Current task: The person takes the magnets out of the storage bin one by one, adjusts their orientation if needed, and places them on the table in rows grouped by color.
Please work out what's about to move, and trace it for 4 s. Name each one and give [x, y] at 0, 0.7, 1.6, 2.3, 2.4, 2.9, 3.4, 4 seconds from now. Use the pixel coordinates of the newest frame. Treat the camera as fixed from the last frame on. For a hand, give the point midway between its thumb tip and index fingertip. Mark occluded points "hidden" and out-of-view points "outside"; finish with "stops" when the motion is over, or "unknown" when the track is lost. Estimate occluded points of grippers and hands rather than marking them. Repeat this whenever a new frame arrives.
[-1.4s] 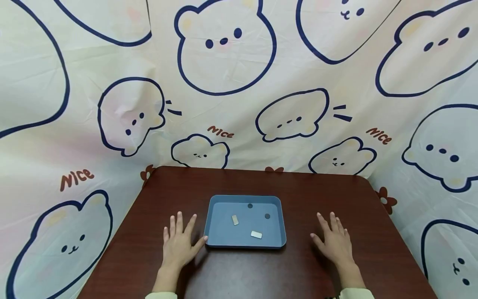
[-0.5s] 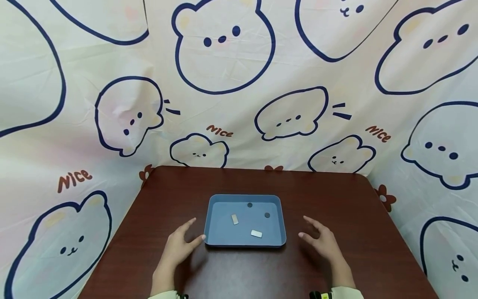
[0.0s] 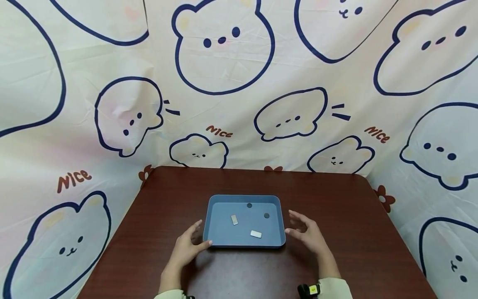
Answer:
right hand: [283, 220] [265, 219] [251, 227] [251, 234] stops

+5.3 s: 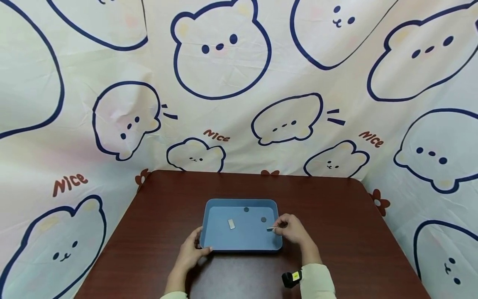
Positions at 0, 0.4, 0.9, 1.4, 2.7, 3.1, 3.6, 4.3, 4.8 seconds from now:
silver rectangular magnet: [271, 229] [285, 226] [291, 223] stops
right hand: [269, 229] [282, 227] [289, 223] [288, 221] [287, 219] [286, 218] [282, 219] [262, 219] [250, 219]

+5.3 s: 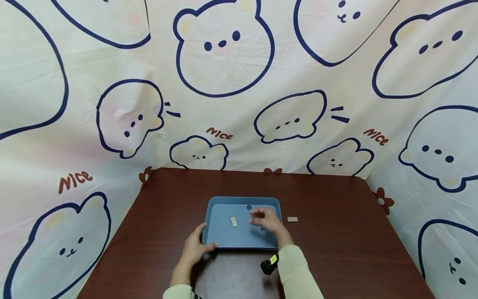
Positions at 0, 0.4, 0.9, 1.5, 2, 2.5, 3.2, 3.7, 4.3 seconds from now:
right hand: [245, 217] [237, 220] [233, 221] [229, 222] [231, 221] [231, 222] [233, 223] [233, 217] [236, 220]

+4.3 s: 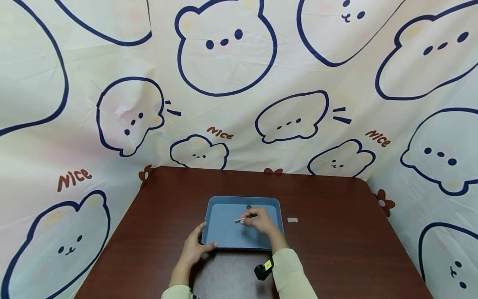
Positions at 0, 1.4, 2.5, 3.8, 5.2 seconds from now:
silver rectangular magnet: [240, 220] [283, 217] [315, 220] [323, 224] hidden
right hand: [236, 220] [280, 218] [312, 221] [323, 224] [313, 215]

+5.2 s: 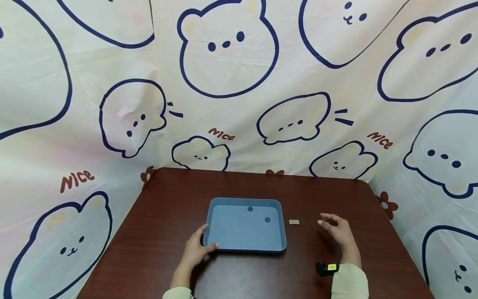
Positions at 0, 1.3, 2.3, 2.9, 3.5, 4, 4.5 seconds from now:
dark round magnet: [267, 220] [267, 220] hidden [260, 222] [256, 221] [255, 223] [254, 225]
right hand: [315, 217] [278, 214] [257, 214] [255, 222] [252, 223] stops

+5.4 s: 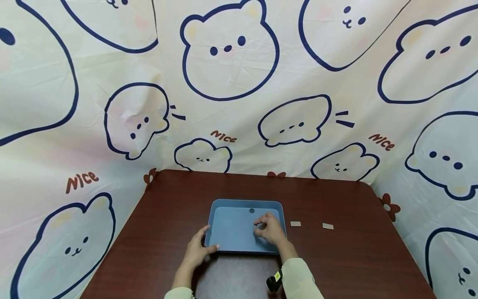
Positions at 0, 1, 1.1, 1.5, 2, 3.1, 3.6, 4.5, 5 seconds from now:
dark round magnet: [255, 227] [275, 230] [277, 230] [286, 233] [295, 238] [299, 244] stops
right hand: [250, 228] [269, 231] [272, 231] [280, 234] [290, 238] [295, 245] [294, 242] [283, 225] [270, 218]

